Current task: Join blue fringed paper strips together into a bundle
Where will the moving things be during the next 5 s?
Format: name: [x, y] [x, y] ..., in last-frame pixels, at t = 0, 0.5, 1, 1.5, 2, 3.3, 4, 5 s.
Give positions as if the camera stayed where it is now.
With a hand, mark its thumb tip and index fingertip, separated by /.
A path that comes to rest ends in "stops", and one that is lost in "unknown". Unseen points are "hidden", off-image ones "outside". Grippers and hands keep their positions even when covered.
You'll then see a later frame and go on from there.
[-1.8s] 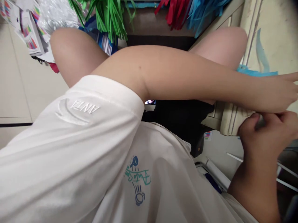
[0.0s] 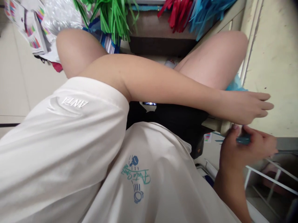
blue fringed paper strip bundle: [238, 87] [220, 37] outside [161, 0] [161, 0] outside outside outside

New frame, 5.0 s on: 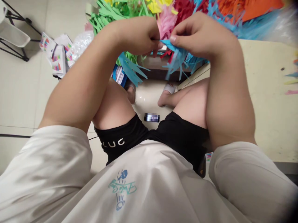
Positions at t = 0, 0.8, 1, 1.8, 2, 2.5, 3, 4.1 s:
blue fringed paper strip bundle: [166, 43] [167, 54] [164, 51] [168, 50] [166, 50] [167, 54] [176, 40] [173, 44]
left hand: [158, 48]/[151, 55] [163, 55]/[154, 62] [160, 56]/[154, 63] [161, 54]/[155, 64] [161, 55]/[155, 65] [167, 60]/[159, 66] [178, 57]/[169, 52] [186, 4]/[178, 3]
right hand: [173, 44]/[177, 50] [167, 50]/[160, 49] [166, 55]/[162, 53] [174, 53]/[170, 53] [171, 53]/[168, 55] [167, 59]/[168, 59] [177, 48]/[173, 47] [177, 9]/outside

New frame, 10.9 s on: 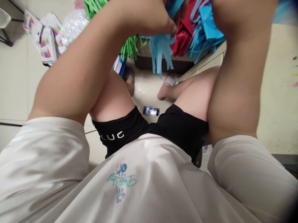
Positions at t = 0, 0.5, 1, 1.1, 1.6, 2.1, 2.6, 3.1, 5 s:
blue fringed paper strip bundle: [164, 37] [158, 38] [189, 27] [179, 40] [176, 46] [174, 45] [171, 45] [164, 47] [152, 34]
left hand: [164, 38]/[168, 20] [177, 21]/[161, 19] [170, 21]/[190, 3] [166, 23]/[184, 7] [195, 24]/[184, 1] [188, 25]/[180, 7] [209, 18]/outside [201, 21]/[176, 26] outside

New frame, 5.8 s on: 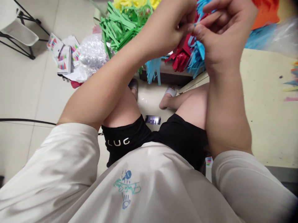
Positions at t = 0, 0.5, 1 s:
right hand: [195, 32]/[202, 11] [198, 37]/[198, 21] [201, 41]/[196, 36]

